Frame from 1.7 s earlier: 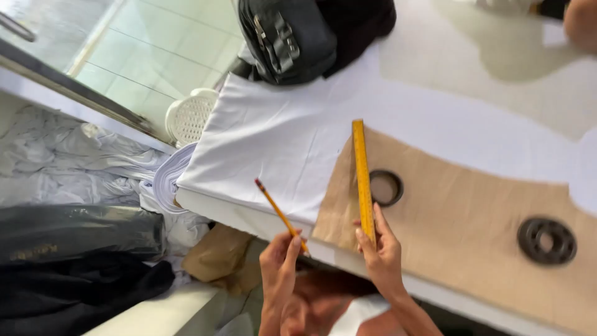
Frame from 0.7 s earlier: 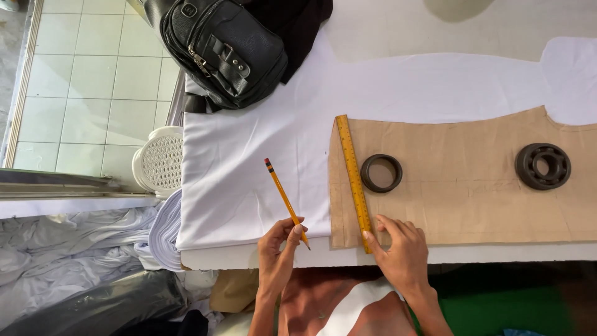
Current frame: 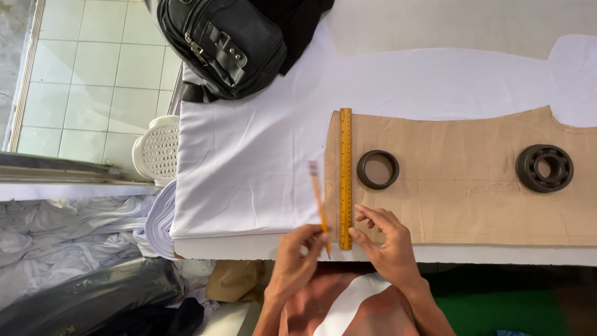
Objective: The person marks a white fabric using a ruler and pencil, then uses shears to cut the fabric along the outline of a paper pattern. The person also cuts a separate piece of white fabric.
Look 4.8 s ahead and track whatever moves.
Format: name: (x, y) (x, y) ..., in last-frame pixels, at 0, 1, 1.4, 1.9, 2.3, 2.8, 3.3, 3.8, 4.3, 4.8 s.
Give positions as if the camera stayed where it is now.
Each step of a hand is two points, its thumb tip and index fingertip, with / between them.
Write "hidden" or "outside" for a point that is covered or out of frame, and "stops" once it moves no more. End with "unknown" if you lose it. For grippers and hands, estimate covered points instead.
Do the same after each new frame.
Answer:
yellow pencil: (321, 209) (262, 216) (255, 227) (261, 237) (261, 241) (263, 242) (262, 242) (252, 194) (291, 152) (299, 144)
left hand: (328, 235)/(330, 231) (288, 225)/(291, 220) (282, 232)/(281, 230) (286, 231)/(282, 230) (288, 234)/(283, 231) (288, 234)/(285, 232) (288, 234)/(285, 231) (286, 192)/(283, 192) (314, 147)/(310, 145) (323, 142)/(319, 140)
right hand: (353, 231)/(356, 206) (345, 198)/(345, 149) (345, 203)/(342, 152) (345, 204)/(342, 155) stops

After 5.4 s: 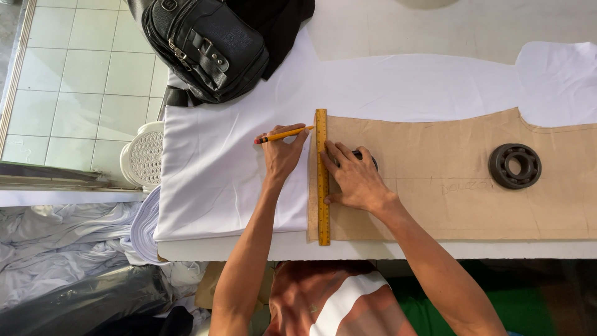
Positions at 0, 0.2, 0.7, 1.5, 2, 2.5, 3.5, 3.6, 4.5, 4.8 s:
yellow pencil: (285, 134) (287, 131) (288, 124) (282, 127) (285, 128) (288, 142) (291, 160) (291, 161) (289, 185) (289, 187)
left hand: (306, 131)/(305, 126) (308, 126)/(307, 118) (306, 120)/(306, 112) (303, 122)/(303, 113) (306, 124)/(306, 116) (306, 133)/(307, 128) (307, 150)/(308, 144) (306, 153)/(308, 148) (306, 174)/(308, 167) (307, 176)/(307, 170)
right hand: (321, 203)/(323, 157) (322, 204)/(323, 157) (323, 203)/(323, 156) (321, 204)/(324, 156) (321, 205)/(324, 156) (323, 203)/(323, 156) (329, 200)/(322, 157) stops

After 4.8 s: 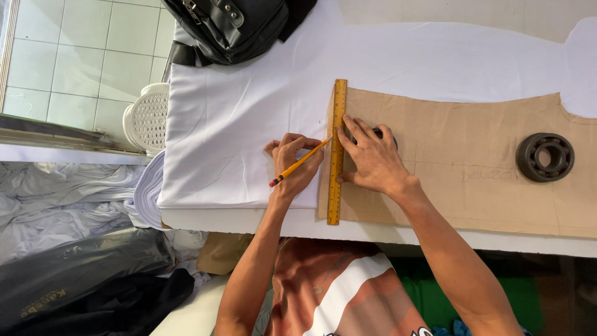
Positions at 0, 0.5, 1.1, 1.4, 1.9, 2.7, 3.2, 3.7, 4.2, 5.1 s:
yellow pencil: (300, 162) (301, 163) (297, 171) (297, 168) (297, 173) (296, 206) (296, 224) (297, 233) (271, 248) (272, 217)
left hand: (321, 152)/(321, 145) (321, 153)/(322, 146) (321, 161)/(320, 157) (321, 159)/(320, 156) (320, 164)/(321, 160) (321, 194)/(320, 190) (322, 210)/(320, 207) (319, 219)/(320, 217) (295, 229)/(295, 230) (295, 209)/(295, 207)
right hand: (341, 177)/(338, 133) (339, 178)/(338, 133) (339, 178)/(339, 134) (338, 179)/(338, 133) (337, 179)/(338, 133) (341, 179)/(338, 133) (342, 177)/(338, 132) (341, 178)/(338, 132) (340, 177)/(340, 127) (332, 198)/(345, 213)

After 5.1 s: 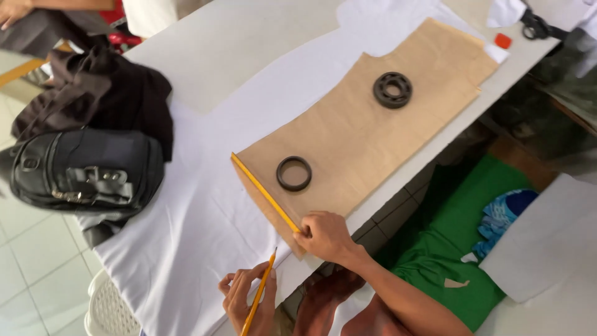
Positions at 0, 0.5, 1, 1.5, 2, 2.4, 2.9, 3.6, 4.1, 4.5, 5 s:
yellow ruler: (267, 194) (282, 198) (424, 162) (472, 123) (580, 40) (585, 12) outside outside outside stops
yellow pencil: (259, 292) (338, 247) (497, 191) (523, 107) (582, 35) (596, 3) outside outside outside stops
black-handled shears: (532, 22) (532, 22) (532, 22) (532, 22) (532, 22) (532, 22) (532, 22) (532, 22) (532, 22) (532, 22) (524, 11)
left hand: (272, 270)/(269, 268) (326, 243)/(322, 230) (486, 191)/(484, 186) (519, 138)/(513, 131) (482, 65)/(482, 52) (496, 56)/(491, 38) (495, 63)/(488, 43) (511, 48)/(499, 33) (504, 50)/(493, 35) (494, 64)/(488, 43) (495, 68)/(485, 46)
right hand: (298, 235)/(315, 237) (355, 218)/(354, 223) (468, 188)/(457, 189) (497, 152)/(495, 165) (566, 80)/(555, 99) (581, 49)/(570, 64) (528, 10)/(537, 11) outside outside (529, 24)/(533, 10) (537, 36)/(536, 15)

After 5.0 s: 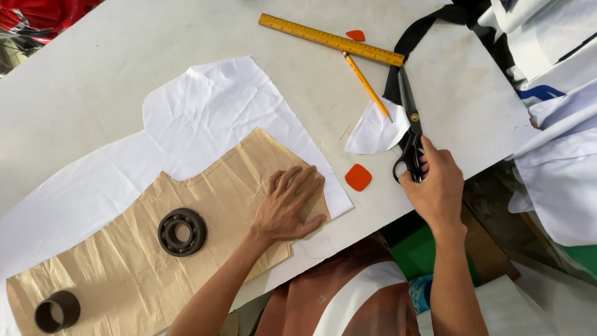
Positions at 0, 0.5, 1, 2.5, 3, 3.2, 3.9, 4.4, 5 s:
black-handled shears: (412, 126) (439, 186) (388, 296) (363, 282) (361, 282) (360, 281) (356, 278) (349, 269) (343, 263)
right hand: (411, 175)/(424, 140) (445, 224)/(452, 189) (388, 335)/(401, 297) (365, 322)/(373, 286) (361, 325)/(371, 289) (361, 320)/(368, 286) (354, 318)/(365, 284) (345, 311)/(358, 276) (335, 304)/(350, 272)

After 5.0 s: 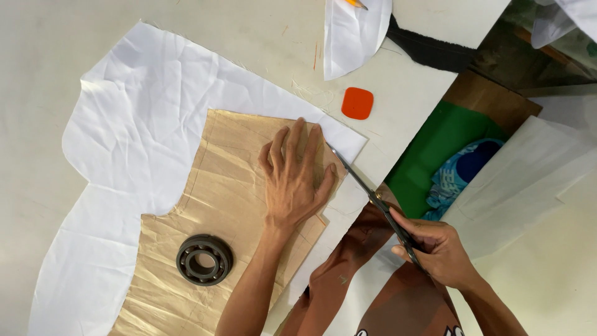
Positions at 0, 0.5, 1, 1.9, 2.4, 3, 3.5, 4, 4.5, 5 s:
black-handled shears: (380, 203) (372, 203) (366, 204) (360, 203) (356, 201) (347, 199) (343, 198) (340, 198) (336, 198) (332, 194)
left hand: (332, 164)/(317, 129) (333, 164)/(319, 129) (333, 162)/(320, 128) (335, 162)/(319, 126) (333, 164)/(321, 129) (318, 160)/(320, 130) (317, 161)/(322, 128) (318, 160)/(321, 130) (317, 158)/(322, 129) (316, 154)/(321, 129)
right hand: (392, 248)/(391, 208) (381, 250)/(382, 210) (373, 252)/(377, 212) (360, 248)/(369, 210) (355, 246)/(362, 209) (338, 246)/(353, 210) (333, 245)/(348, 212) (329, 244)/(347, 211) (324, 245)/(341, 211) (318, 240)/(336, 207)

